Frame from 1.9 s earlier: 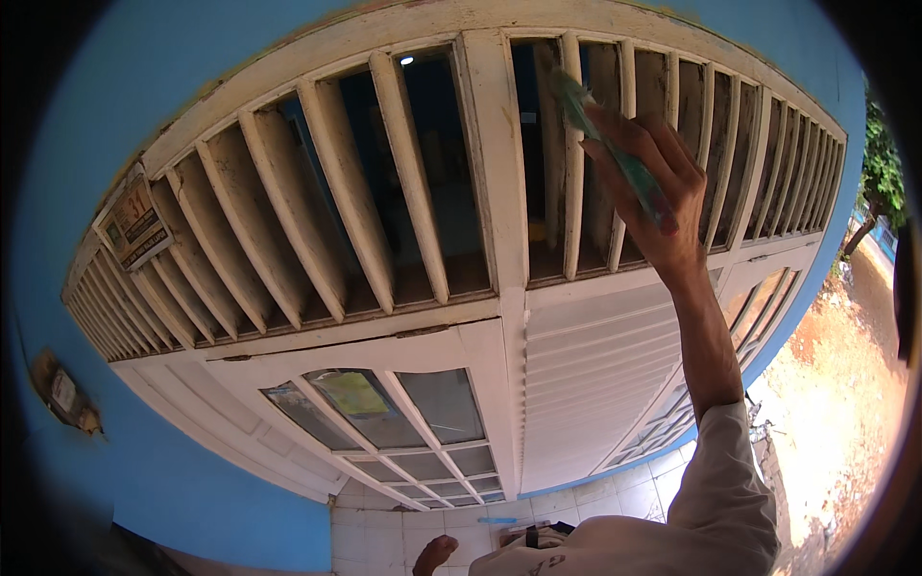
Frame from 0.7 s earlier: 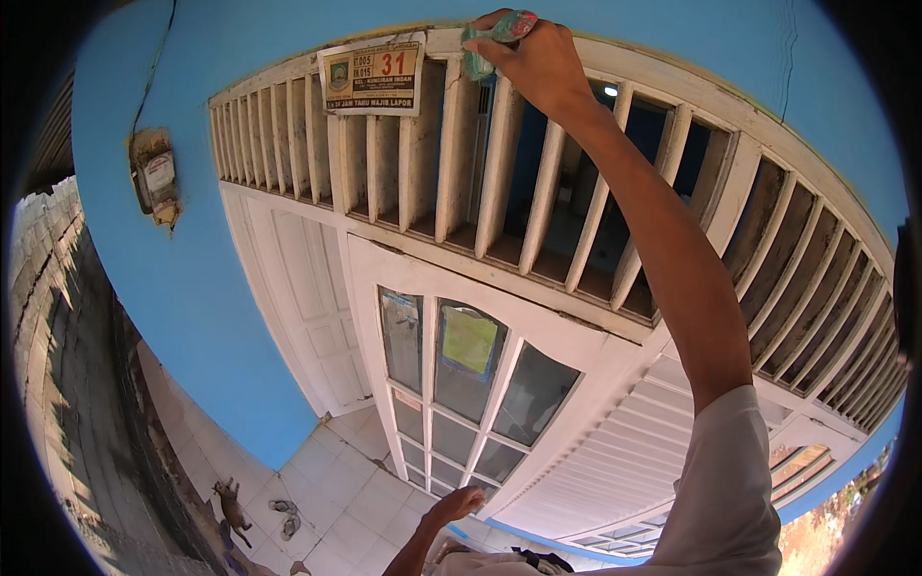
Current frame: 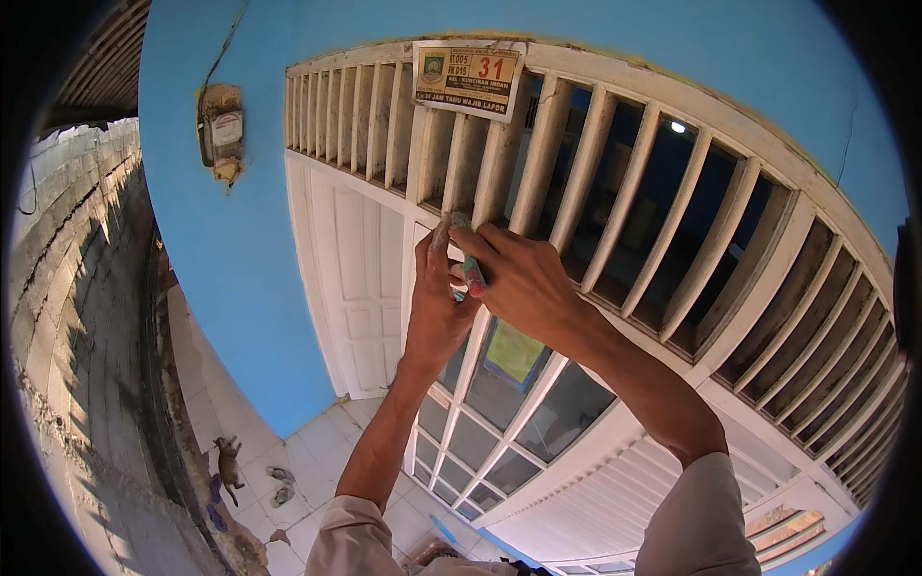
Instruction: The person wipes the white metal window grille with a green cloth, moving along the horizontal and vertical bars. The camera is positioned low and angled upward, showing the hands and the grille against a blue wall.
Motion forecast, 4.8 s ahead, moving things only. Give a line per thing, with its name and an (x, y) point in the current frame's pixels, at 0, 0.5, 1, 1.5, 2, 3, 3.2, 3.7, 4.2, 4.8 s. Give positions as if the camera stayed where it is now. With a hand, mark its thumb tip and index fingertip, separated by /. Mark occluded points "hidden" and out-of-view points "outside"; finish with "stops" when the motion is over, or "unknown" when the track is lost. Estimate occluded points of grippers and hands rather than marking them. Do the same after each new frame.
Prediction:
green paintbrush: (470, 265) (439, 172) (519, 62) (521, 72) (548, 88) (546, 127) (589, 108) (645, 126) (606, 95) (613, 342)
left hand: (481, 286)/(452, 221) (463, 171)/(454, 147) (531, 65)/(527, 52) (544, 85)/(532, 75) (567, 103)/(558, 90) (564, 108)/(553, 108) (607, 111)/(595, 102) (665, 144)/(662, 130) (640, 109)/(608, 99) (590, 357)/(601, 334)
right hand: (471, 271)/(467, 240) (692, 225)/(713, 204) (710, 240)/(746, 210) (708, 242)/(744, 212) (708, 242)/(745, 215) (708, 244)/(746, 217) (705, 244)/(744, 215) (701, 243)/(742, 215) (698, 243)/(741, 216) (618, 354)/(623, 332)

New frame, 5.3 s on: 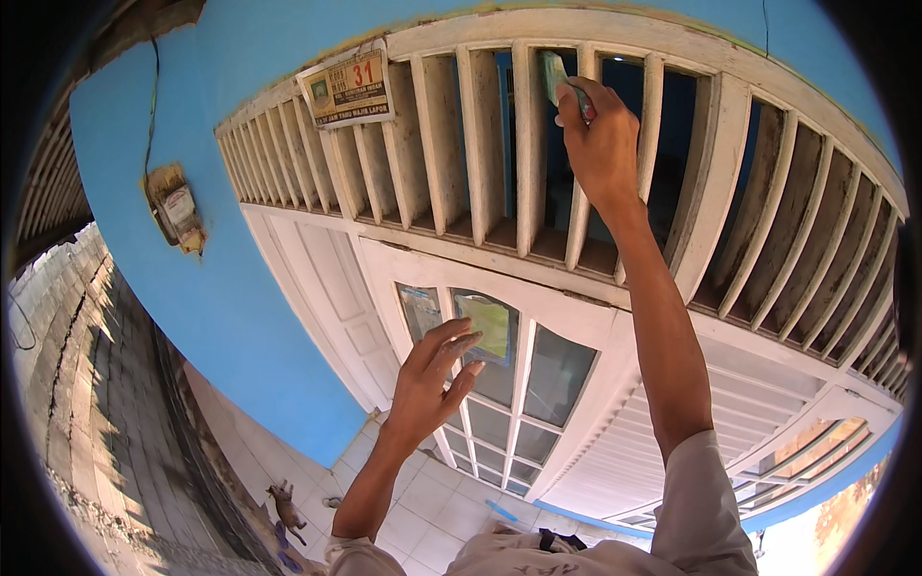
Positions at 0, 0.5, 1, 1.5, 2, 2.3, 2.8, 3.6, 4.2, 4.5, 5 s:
green paintbrush: (565, 86) (558, 132) (553, 207) (547, 240) (514, 302) (502, 299) (486, 265) (616, 126) (693, 140) (703, 168) (684, 191)
left hand: (476, 367)/(475, 337) (449, 419)/(452, 403) (476, 442)/(479, 433) (476, 482)/(477, 473) (487, 495)/(485, 483) (481, 503)/(479, 492) (481, 501)/(478, 491) (471, 502)/(470, 492) (469, 499)/(467, 490) (467, 501)/(465, 493) (465, 489)/(464, 480)
right hand: (562, 100)/(572, 90) (563, 152)/(565, 136) (558, 196)/(558, 197) (565, 228)/(559, 234) (541, 310)/(534, 298) (521, 309)/(518, 295) (498, 274)/(495, 270) (620, 151)/(625, 124) (698, 153)/(700, 141) (719, 192)/(714, 167) (688, 217)/(690, 192)

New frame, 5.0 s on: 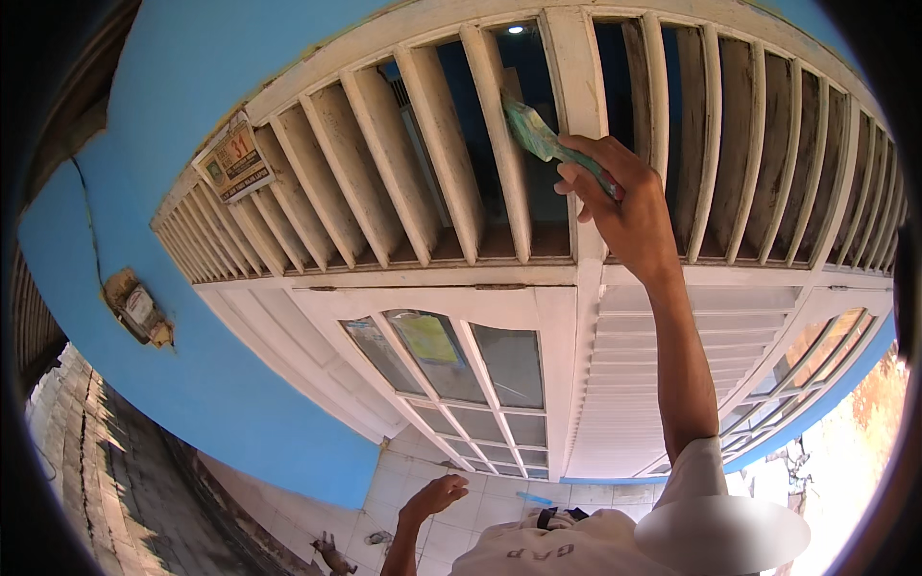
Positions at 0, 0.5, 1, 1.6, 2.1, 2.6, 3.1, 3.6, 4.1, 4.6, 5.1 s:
green paintbrush: (555, 147) (563, 214) (702, 299) (821, 135) (818, 156) (658, 66) (671, 74) (650, 104) (657, 178) (705, 190) (708, 189)
left hand: (466, 491)/(465, 482) (474, 476)/(472, 468) (463, 363)/(468, 337) (519, 120)/(476, 88) (533, 128)/(490, 85) (545, 132)/(492, 86) (543, 135)/(494, 90) (548, 135)/(495, 92) (544, 134)/(492, 89) (537, 133)/(492, 89) (536, 137)/(491, 92)
right hand: (566, 173)/(564, 145) (579, 230)/(577, 216) (734, 317)/(727, 305) (832, 140)/(831, 125) (820, 152)/(817, 141) (634, 66)/(642, 53) (672, 63)/(678, 52) (646, 99)/(654, 93) (653, 168)/(663, 170) (698, 187)/(706, 180) (708, 170)/(716, 172)

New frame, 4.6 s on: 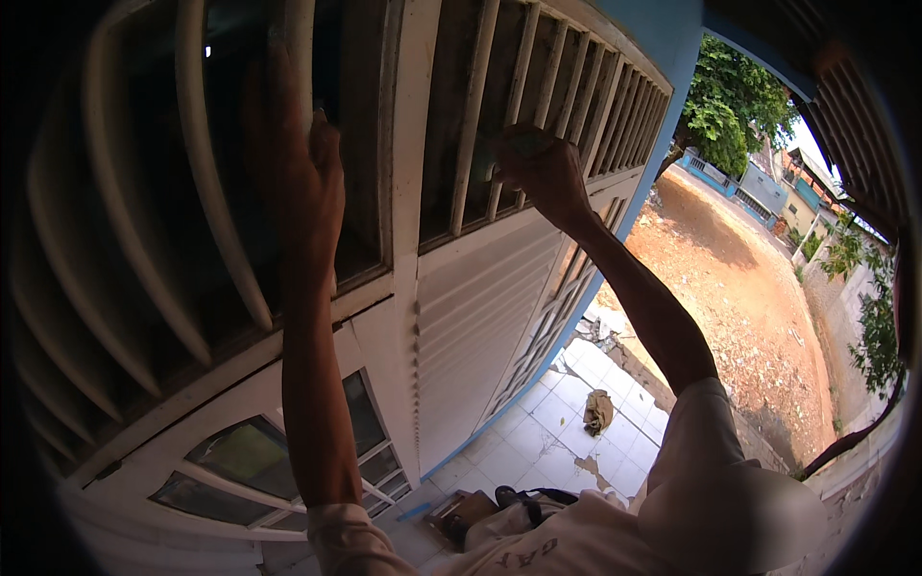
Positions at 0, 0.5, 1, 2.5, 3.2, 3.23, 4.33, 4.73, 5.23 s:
green paintbrush: (504, 150) (532, 145) (517, 29) (560, 58) (604, 137) (607, 138) (603, 176) (577, 58) (598, 74)
left hand: (324, 119)/(295, 52) (326, 123)/(289, 59) (320, 120)/(285, 55) (310, 119)/(264, 64) (308, 121)/(267, 59) (311, 119)/(268, 58) (298, 123)/(252, 68) stops
right hand: (500, 148)/(500, 141) (535, 128)/(536, 130) (519, 29)/(525, 22) (551, 57)/(554, 49) (601, 128)/(599, 127) (612, 130)/(609, 133) (605, 167)/(607, 164) (570, 62)/(574, 54) (604, 80)/(606, 72)

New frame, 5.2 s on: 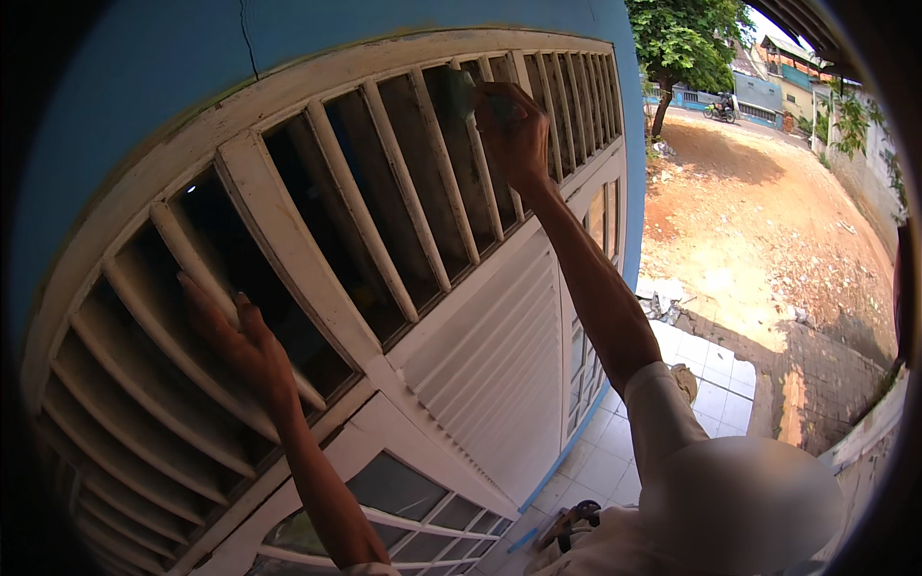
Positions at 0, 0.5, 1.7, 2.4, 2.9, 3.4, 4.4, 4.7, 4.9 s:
green paintbrush: (478, 98) (489, 84) (554, 204) (588, 163) (545, 189) (540, 173) (594, 183) (525, 122) (513, 81)
left hand: (239, 297)/(184, 277) (231, 301)/(180, 282) (223, 305)/(165, 296) (226, 304)/(165, 299) (227, 306)/(166, 300) (227, 300)/(170, 290) (220, 308)/(166, 298) stops
right hand: (486, 102)/(485, 90) (475, 87)/(474, 80) (515, 157)/(525, 156) (583, 159)/(582, 155) (546, 188)/(547, 184) (540, 173)/(539, 170) (603, 188)/(596, 181) (522, 122)/(519, 114) (511, 84)/(511, 77)

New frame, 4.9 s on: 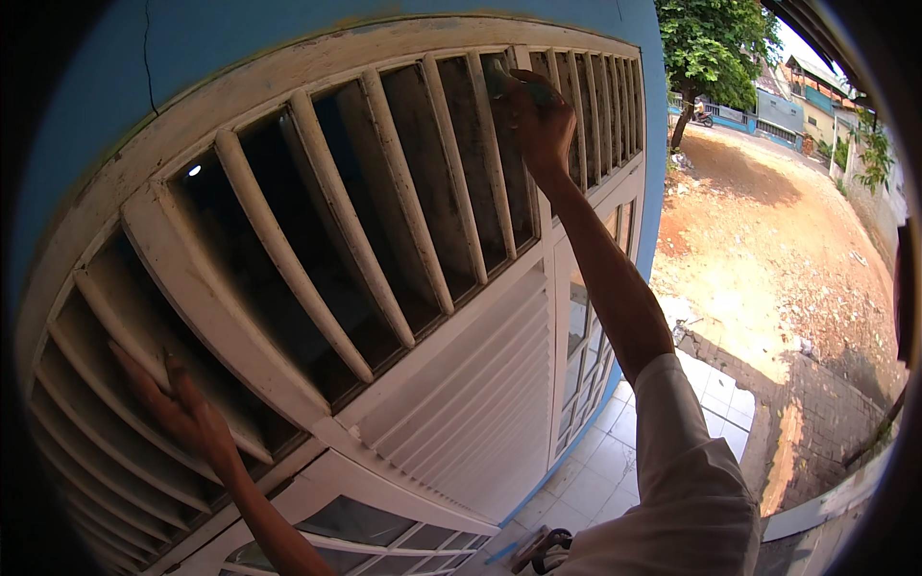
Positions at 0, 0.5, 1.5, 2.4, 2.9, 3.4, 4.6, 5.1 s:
green paintbrush: (516, 84) (560, 97) (556, 153) (571, 197) (543, 207) (540, 194) (502, 108) (443, 86)
right hand: (512, 88)/(514, 78) (601, 100)/(581, 99) (589, 145)/(569, 150) (612, 185)/(588, 189) (584, 194)/(559, 204) (578, 185)/(556, 188) (543, 118)/(524, 103) (457, 77)/(449, 74)

